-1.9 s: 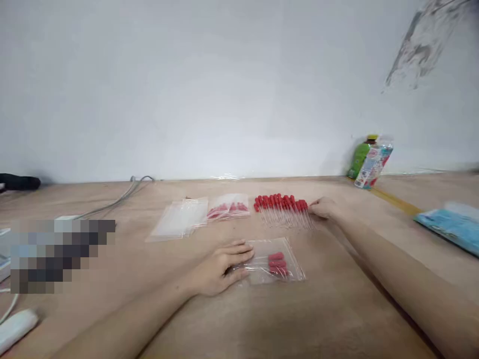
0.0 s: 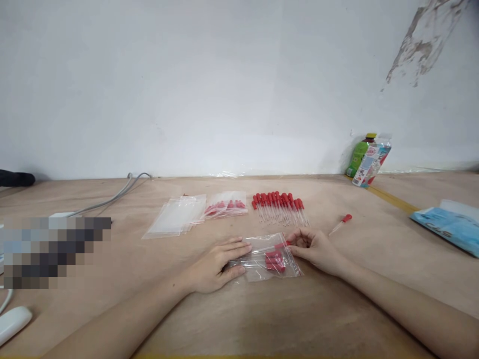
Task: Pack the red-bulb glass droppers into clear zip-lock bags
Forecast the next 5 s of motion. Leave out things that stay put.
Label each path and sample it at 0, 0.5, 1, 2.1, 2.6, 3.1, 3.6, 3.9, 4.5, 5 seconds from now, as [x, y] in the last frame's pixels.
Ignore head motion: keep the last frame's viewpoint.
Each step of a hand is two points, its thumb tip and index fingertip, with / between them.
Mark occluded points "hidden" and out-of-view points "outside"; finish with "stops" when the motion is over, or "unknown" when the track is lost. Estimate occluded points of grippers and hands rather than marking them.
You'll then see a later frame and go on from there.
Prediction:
red-bulb glass dropper: [341, 223] [341, 223] [355, 233] [296, 229] [267, 249] [258, 242] stops
right hand: [286, 248]/[287, 243] [295, 228]/[295, 231] [350, 223]/[364, 230] [307, 218]/[311, 219] [285, 243]/[285, 242] [274, 239]/[269, 235] [274, 237]/[269, 237] [277, 243]/[275, 241] [279, 242]/[272, 243] [277, 232]/[280, 243]

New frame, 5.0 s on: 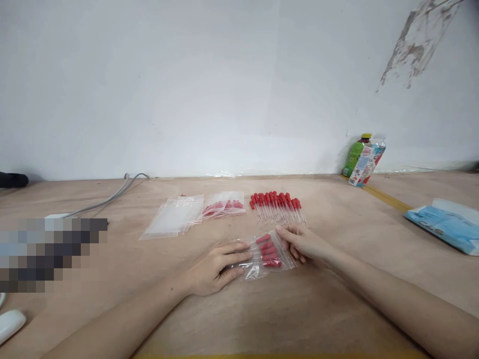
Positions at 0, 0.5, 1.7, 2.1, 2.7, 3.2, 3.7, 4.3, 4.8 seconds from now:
clear zip-lock bag: [263, 253] [268, 228] [217, 204] stops
clear zip-lock bag: hidden hidden [158, 217] [154, 216] [264, 249] stops
red-bulb glass dropper: [255, 242] [264, 217] hidden hidden hidden hidden hidden hidden hidden
red-bulb glass dropper: hidden hidden hidden hidden [294, 210] [289, 204] [297, 222] [281, 238] [274, 243]
left hand: [241, 271]/[256, 256] [216, 223]/[216, 204] [172, 216]/[152, 215] [179, 206]/[176, 200] [247, 267]/[253, 243] stops
right hand: [275, 231]/[278, 242] [279, 215]/[277, 215] [242, 232]/[247, 240] [270, 235]/[271, 242] [289, 204]/[289, 206] [285, 199]/[288, 207] [292, 219]/[304, 204] [290, 238]/[290, 235] [285, 245]/[284, 240]

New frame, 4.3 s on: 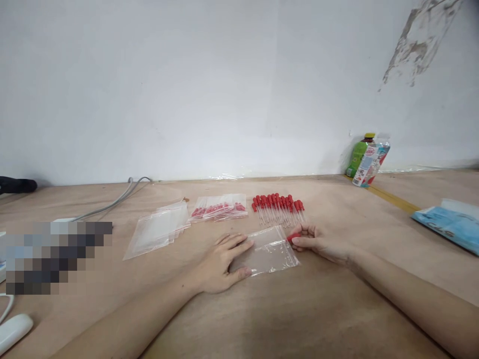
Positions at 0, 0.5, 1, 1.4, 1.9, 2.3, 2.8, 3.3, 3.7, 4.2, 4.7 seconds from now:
red-bulb glass dropper: [284, 241] [277, 246] [274, 249] [273, 257] [273, 261] [273, 261] [273, 261] [273, 261] [271, 260] [268, 265] [268, 264]
red-bulb glass dropper: hidden hidden hidden hidden [297, 210] [297, 204] [302, 229] [286, 248] [270, 254] [267, 260] [267, 258]
left hand: [250, 272]/[255, 242] [251, 273]/[255, 245] [250, 270]/[255, 245] [249, 269]/[256, 250] stops
right hand: [293, 240]/[293, 238] [289, 248]/[287, 243] [286, 250]/[286, 246] [291, 251]/[291, 261] [292, 204]/[298, 204] [292, 196]/[294, 200] [305, 217]/[311, 209] [298, 250]/[295, 249] [286, 254]/[285, 255] [293, 255]/[283, 254] [300, 209]/[306, 213]

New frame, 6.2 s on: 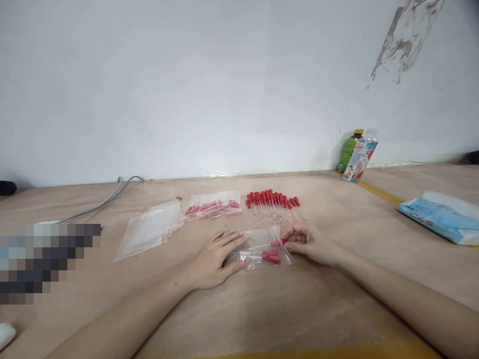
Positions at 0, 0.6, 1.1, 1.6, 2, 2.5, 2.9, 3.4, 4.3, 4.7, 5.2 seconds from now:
red-bulb glass dropper: [301, 209] [301, 209] [299, 209] [303, 212] [279, 230] [263, 239] [258, 243] [258, 243] hidden hidden hidden
red-bulb glass dropper: hidden hidden hidden [304, 211] [304, 211] [304, 211] [310, 214] [321, 214] [264, 239] [258, 238] [256, 237]
right hand: [284, 246]/[285, 240] [285, 224]/[289, 223] [291, 204]/[300, 206] [301, 200]/[309, 196] [289, 222]/[288, 222] [274, 236]/[274, 235] [297, 212]/[297, 211] [316, 209]/[316, 202] [279, 234]/[283, 235] [272, 230]/[272, 233] [269, 233]/[269, 236]

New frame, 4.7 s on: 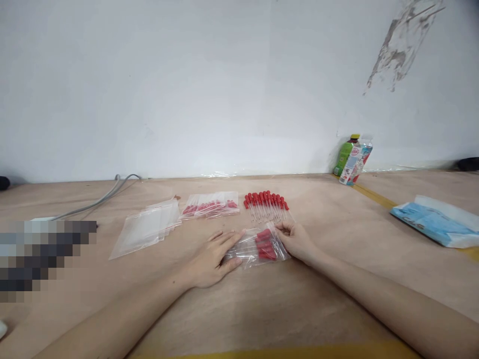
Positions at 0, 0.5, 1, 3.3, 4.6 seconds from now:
clear zip-lock bag: [257, 245] [256, 246] [256, 248] [215, 204] [215, 204]
clear zip-lock bag: hidden hidden hidden [154, 217] [248, 253]
left hand: [241, 261]/[246, 232] [240, 261]/[245, 234] [241, 261]/[247, 237] [154, 216]/[155, 220] [239, 270]/[254, 257]
right hand: [268, 230]/[269, 234] [266, 234]/[266, 236] [268, 235]/[264, 238] [284, 210]/[289, 208] [290, 221]/[299, 200]

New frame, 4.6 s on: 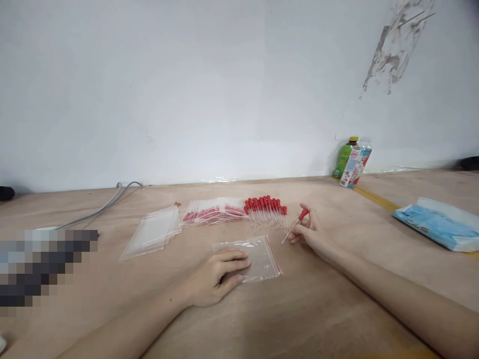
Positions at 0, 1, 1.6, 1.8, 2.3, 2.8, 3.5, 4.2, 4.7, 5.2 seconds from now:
clear zip-lock bag: [249, 260] [250, 258] [253, 260] [255, 259] [259, 257] stops
red-bulb glass dropper: [296, 225] [270, 250] [267, 259] [269, 259] [267, 269] [261, 271] stops
red-bulb glass dropper: hidden hidden hidden hidden hidden [286, 217] [289, 218] [292, 234] [278, 253] [264, 263]
left hand: [241, 278]/[255, 264] [242, 279]/[254, 253] [237, 273]/[246, 255] [238, 280]/[247, 261] [239, 282]/[248, 262] [232, 281]/[248, 261] [238, 281]/[253, 266] [238, 283]/[253, 265] stops
right hand: [291, 226]/[300, 205] [279, 244]/[276, 239] [279, 258]/[274, 256] [278, 256]/[276, 248] [280, 244]/[288, 258] [289, 220]/[294, 222] [286, 215]/[290, 210] [294, 228]/[302, 222] [283, 255]/[288, 251] [280, 253]/[279, 259]

